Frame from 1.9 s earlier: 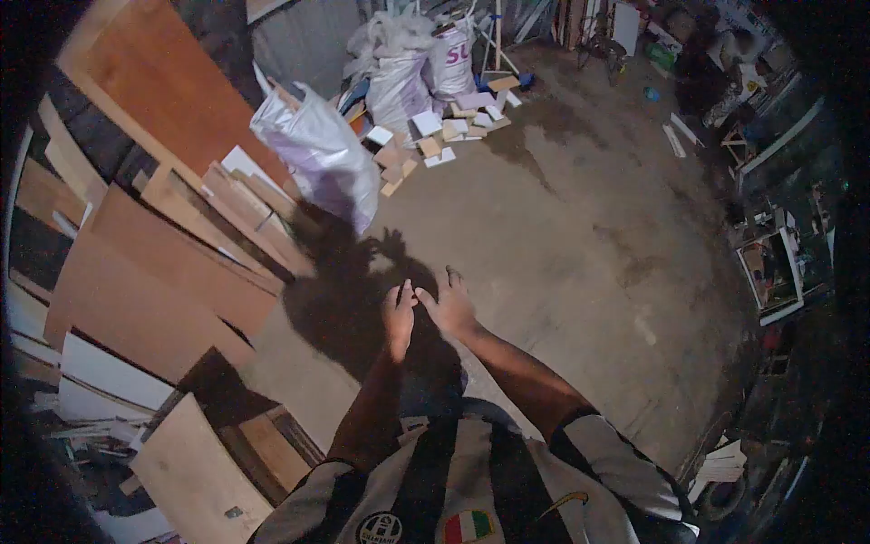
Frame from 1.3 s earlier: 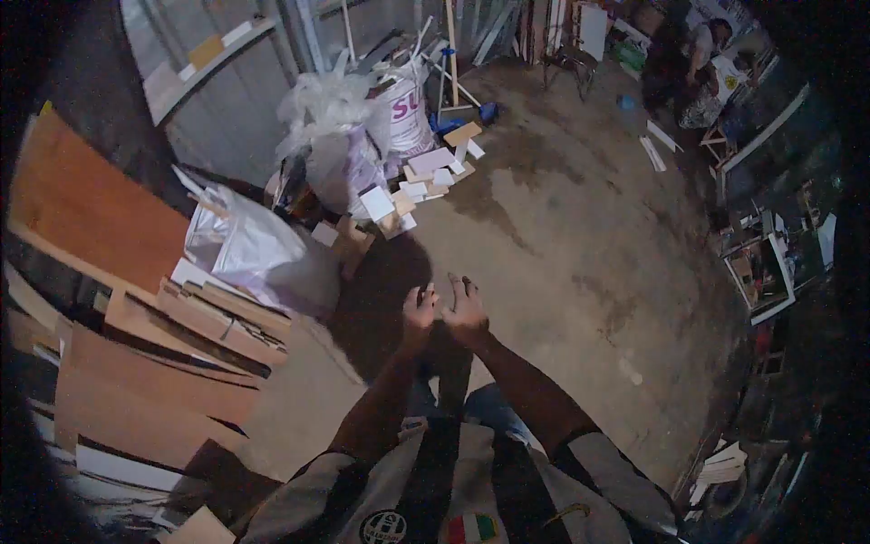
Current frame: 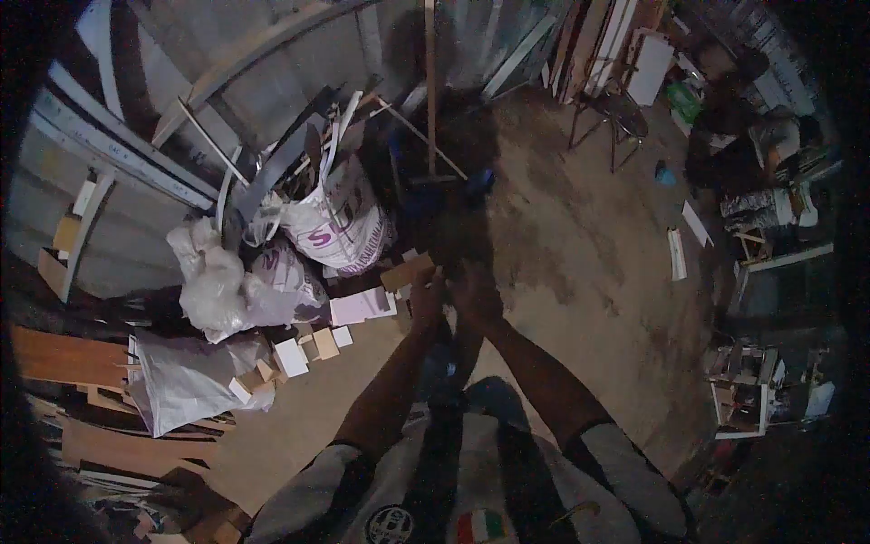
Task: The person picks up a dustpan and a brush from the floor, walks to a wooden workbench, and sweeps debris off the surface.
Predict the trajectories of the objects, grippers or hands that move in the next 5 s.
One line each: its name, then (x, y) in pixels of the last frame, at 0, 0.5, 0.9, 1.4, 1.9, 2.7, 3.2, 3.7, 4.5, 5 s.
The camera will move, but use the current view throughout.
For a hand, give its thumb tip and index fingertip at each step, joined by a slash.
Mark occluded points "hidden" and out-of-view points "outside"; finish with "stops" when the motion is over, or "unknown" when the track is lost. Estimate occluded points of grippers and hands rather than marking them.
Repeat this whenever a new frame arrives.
blue long-handled dustpan: (423, 199) (423, 199) (423, 199) (423, 199) (411, 189) (417, 207) (432, 202) (410, 218) (394, 231) (393, 249)
brush with long wooden handle: (431, 109) (431, 109) (431, 109) (431, 109) (436, 106) (476, 120) (505, 101) (506, 95) (480, 86) (463, 99)
left hand: (442, 278)/(435, 271) (426, 186)/(419, 186) (433, 129)/(431, 135) (420, 164)/(415, 172) (394, 172)/(385, 163) (408, 200)/(403, 206) (389, 212)/(393, 216) (380, 299)/(393, 287) (362, 363)/(373, 339) (377, 397)/(393, 372)
right hand: (448, 285)/(467, 262) (432, 178)/(440, 169) (441, 129)/(440, 122) (434, 118)/(439, 114) (424, 86)/(429, 85) (451, 108)/(455, 107) (477, 75)/(478, 75) (504, 70)/(505, 70) (483, 66)/(484, 67) (467, 89)/(469, 88)

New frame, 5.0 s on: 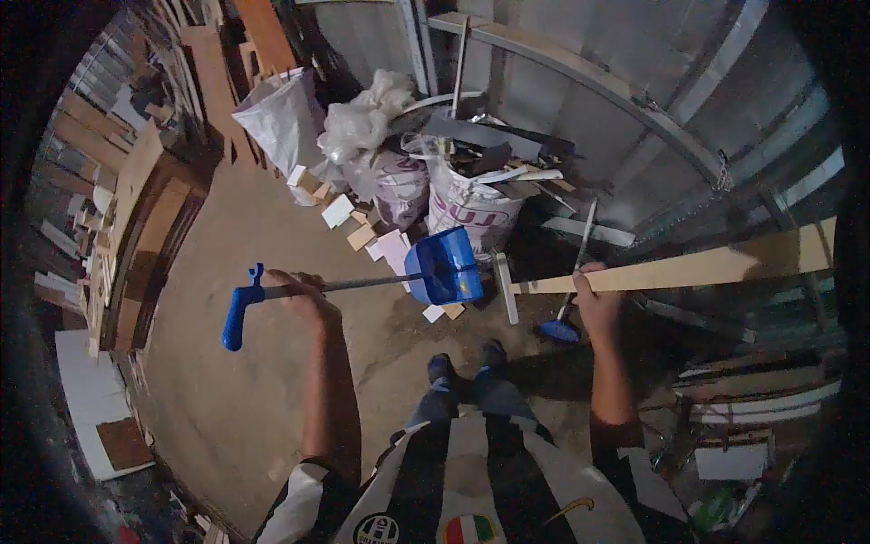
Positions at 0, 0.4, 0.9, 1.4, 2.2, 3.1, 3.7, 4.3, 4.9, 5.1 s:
blue long-handled dustpan: (438, 268) (413, 260) (419, 127) (516, 101) (496, 117) (409, 89) (178, 255) (214, 325) (202, 275) (191, 266)
brush with long wooden handle: (605, 280) (591, 257) (597, 255) (618, 262) (616, 267) (574, 244) (322, 233) (249, 249) (201, 205) (194, 199)
left hand: (274, 274)/(298, 284) (237, 290)/(254, 273) (184, 163)/(217, 151) (482, 193)/(463, 192) (448, 248)/(452, 247) (347, 296)/(374, 287) (202, 378)/(195, 380) (231, 384)/(227, 384) (212, 330)/(205, 327) (203, 318)/(197, 315)
right hand: (580, 274)/(582, 275) (551, 265)/(554, 264) (550, 261)/(553, 258) (576, 264)/(579, 263) (570, 273)/(572, 273) (520, 267)/(525, 268) (287, 277)/(304, 276) (225, 271)/(231, 268) (182, 223)/(186, 221) (180, 224)/(185, 220)

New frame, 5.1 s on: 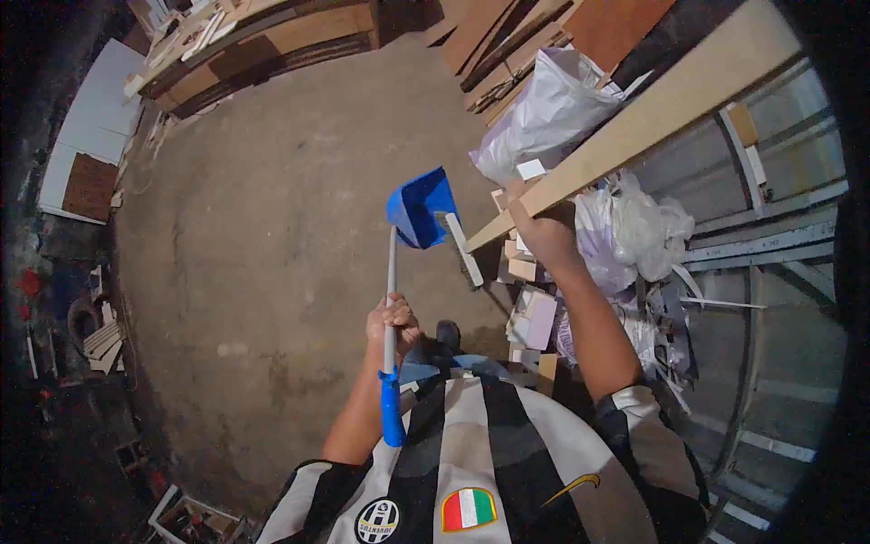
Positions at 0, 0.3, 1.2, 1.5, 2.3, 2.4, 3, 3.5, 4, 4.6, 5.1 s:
blue long-handled dustpan: (417, 211) (381, 176) (336, 110) (347, 102) (344, 23) (341, 9) outside outside outside outside outside
brush with long wooden handle: (551, 190) (533, 137) (462, 51) (477, 44) outside outside outside outside outside outside outside
left hand: (386, 295)/(391, 298) (358, 250)/(362, 250) (319, 172)/(321, 170) (335, 130)/(337, 130) (347, 22)/(351, 16) (344, 8)/(348, 2) outside outside outside outside outside
right hand: (514, 205)/(519, 201) (491, 152)/(497, 155) (441, 72)/(452, 77) (450, 53)/(455, 57) outside/(351, 2) outside outside outside outside outside outside

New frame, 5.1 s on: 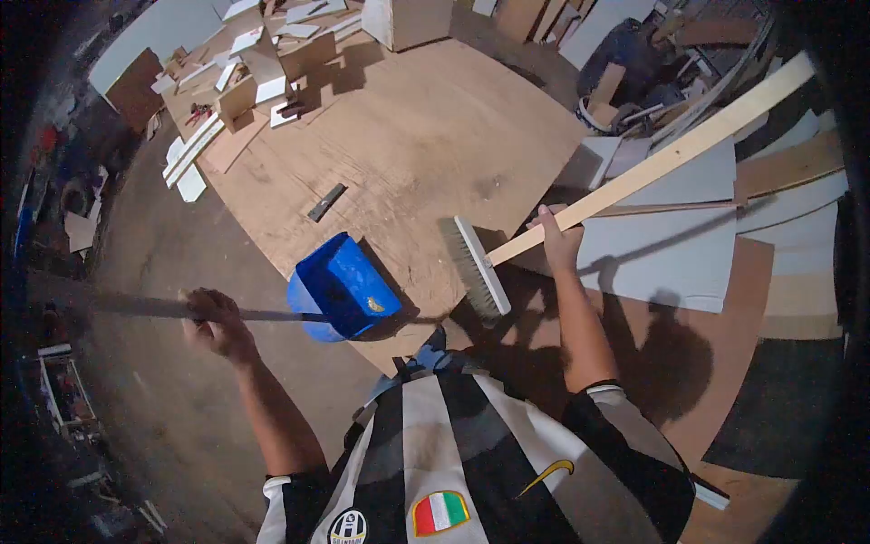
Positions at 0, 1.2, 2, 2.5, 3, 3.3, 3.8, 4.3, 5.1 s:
blue long-handled dustpan: (339, 290) (355, 231) (389, 207) (424, 193) (425, 166) (433, 171) (451, 124) (446, 146) (451, 123)
brush with long wooden handle: (574, 214) (539, 148) (641, 126) (546, 86) (599, 90) (556, 78) (577, 73) (449, 76) (433, 61)
left hand: (192, 292)/(212, 305) (222, 289)/(240, 295) (256, 264)/(240, 268) (299, 226)/(274, 211) (289, 186)/(306, 195) (330, 159)/(338, 179) (393, 112)/(401, 135) (375, 175)/(370, 149) (391, 105)/(390, 126)
right hand: (544, 211)/(546, 216) (501, 202)/(503, 190) (596, 122)/(602, 118) (544, 125)/(552, 128) (558, 101)/(561, 102) (542, 108)/(546, 111) (539, 85)/(538, 84) (475, 109)/(472, 108) (454, 81)/(452, 80)

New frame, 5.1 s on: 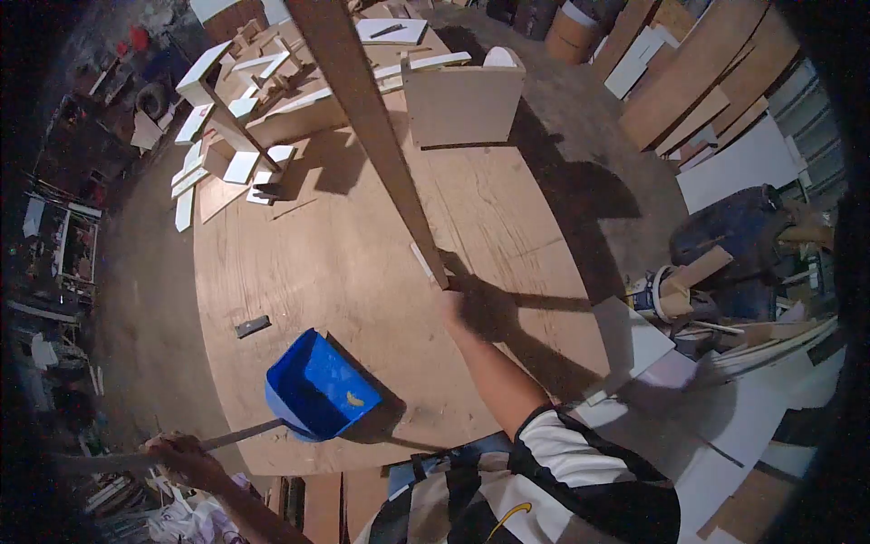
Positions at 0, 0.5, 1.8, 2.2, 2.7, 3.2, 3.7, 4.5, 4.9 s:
blue long-handled dustpan: (315, 388) (315, 366) (313, 358) (331, 368) (309, 380) (269, 410) (219, 417) (271, 415) (282, 434)
brush with long wooden handle: (412, 218) (455, 143) (455, 131) (445, 180) (592, 180) (354, 251) (509, 261) (445, 326) (335, 389)
left hand: (151, 447)/(164, 446) (163, 451)/(157, 441) (160, 433)/(149, 421) (171, 441)/(167, 424) (157, 468)/(167, 459) (138, 477)/(154, 475) (121, 444)/(135, 447) (127, 441)/(137, 436) (126, 434)/(137, 429)
right hand: (419, 270)/(428, 258) (494, 176)/(506, 170) (476, 180)/(480, 175) (443, 218)/(449, 218) (530, 196)/(535, 201) (350, 305)/(364, 300) (474, 325)/(489, 331) (517, 346)/(522, 346) (425, 369)/(432, 366)

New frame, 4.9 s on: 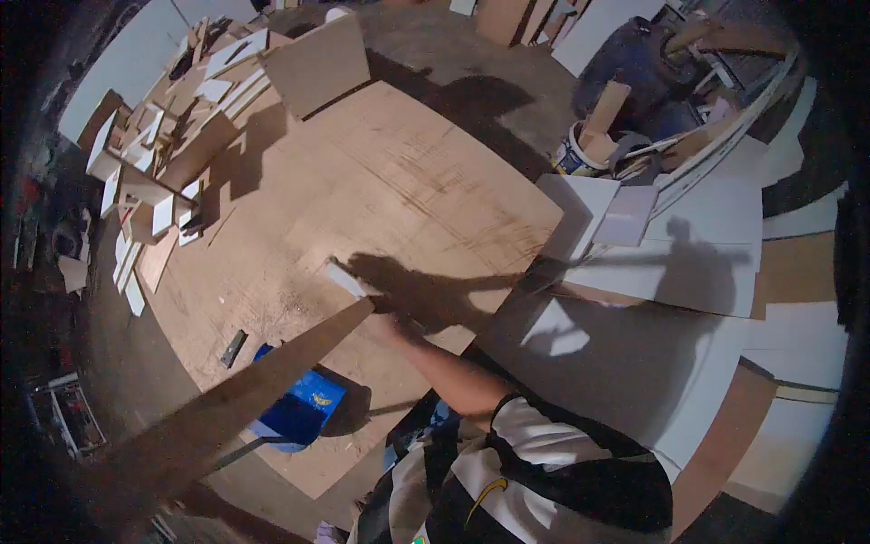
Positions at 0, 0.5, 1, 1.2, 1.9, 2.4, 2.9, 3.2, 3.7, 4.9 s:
blue long-handled dustpan: (292, 405) (300, 387) (283, 413) (267, 429) (248, 455) (240, 469) (229, 464) (228, 458) (208, 460) (248, 407)
brush with long wooden handle: (319, 340) (448, 199) (423, 236) (526, 224) (303, 326) (297, 314) (474, 255) (343, 292) (406, 242) (390, 158)
left hand: (154, 482)/(163, 475) (138, 452)/(150, 446) (135, 486)/(145, 475) (138, 509)/(145, 498) (144, 517)/(156, 513) (141, 524)/(158, 523) (147, 531)/(158, 527) (150, 516)/(161, 513) (148, 485)/(160, 486) (189, 467)/(192, 457)
right hand: (386, 275)/(392, 273) (519, 208)/(528, 211) (386, 299)/(398, 294) (450, 273)/(464, 269) (360, 341)/(368, 335) (360, 355)/(365, 351) (405, 304)/(418, 298) (355, 354)/(367, 349) (368, 309)/(388, 304) (384, 236)/(403, 235)

